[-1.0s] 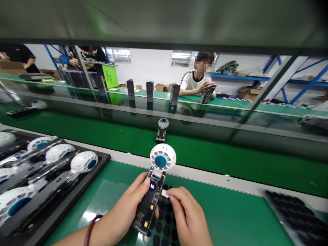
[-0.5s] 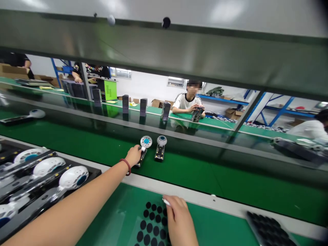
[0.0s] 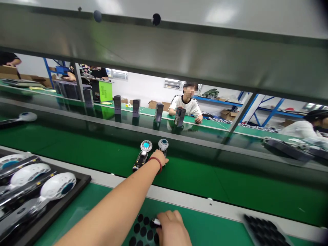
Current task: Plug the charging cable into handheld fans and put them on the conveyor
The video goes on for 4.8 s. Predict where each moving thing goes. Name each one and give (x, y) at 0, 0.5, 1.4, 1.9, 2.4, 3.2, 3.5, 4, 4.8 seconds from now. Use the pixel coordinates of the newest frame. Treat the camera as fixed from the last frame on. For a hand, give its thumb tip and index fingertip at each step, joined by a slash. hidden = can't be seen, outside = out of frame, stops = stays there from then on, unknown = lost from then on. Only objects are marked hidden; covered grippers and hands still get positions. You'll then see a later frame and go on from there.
handheld fan with white head and black body: (162, 150) (133, 187) (148, 222) (148, 222) (145, 220) (144, 220) (138, 220) (126, 219) (128, 220)
white charging cable: (157, 222) (160, 222) (159, 236) (157, 240) outside (156, 245) (171, 206) (151, 232) (150, 240)
left hand: (168, 155)/(165, 154) (148, 183)/(146, 192) outside/(146, 234) outside/(147, 235) outside/(147, 235) outside/(143, 234) (135, 245)/(143, 226) (134, 220)/(142, 211) (135, 221)/(142, 219)
right hand: (169, 229)/(156, 222) (165, 227)/(157, 229) (158, 235)/(148, 235) (160, 240)/(147, 240) outside/(146, 228) outside/(142, 233) (172, 206)/(169, 219) (159, 235)/(156, 242) (156, 245)/outside

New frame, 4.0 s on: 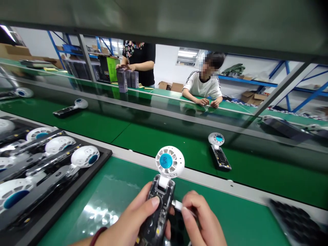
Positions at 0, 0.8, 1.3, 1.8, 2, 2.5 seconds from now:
white charging cable: (178, 205) (175, 211) (174, 207) (173, 206) (173, 205) (172, 199)
left hand: (161, 193)/(166, 185) (160, 193)/(165, 192) (160, 189)/(164, 190) (155, 183)/(163, 192) (157, 184)/(163, 189) (156, 177)/(159, 178)
right hand: (186, 209)/(184, 214) (183, 216)/(184, 222) (180, 212)/(183, 222) (179, 210)/(182, 219) (178, 209)/(181, 217) (180, 199)/(181, 207)

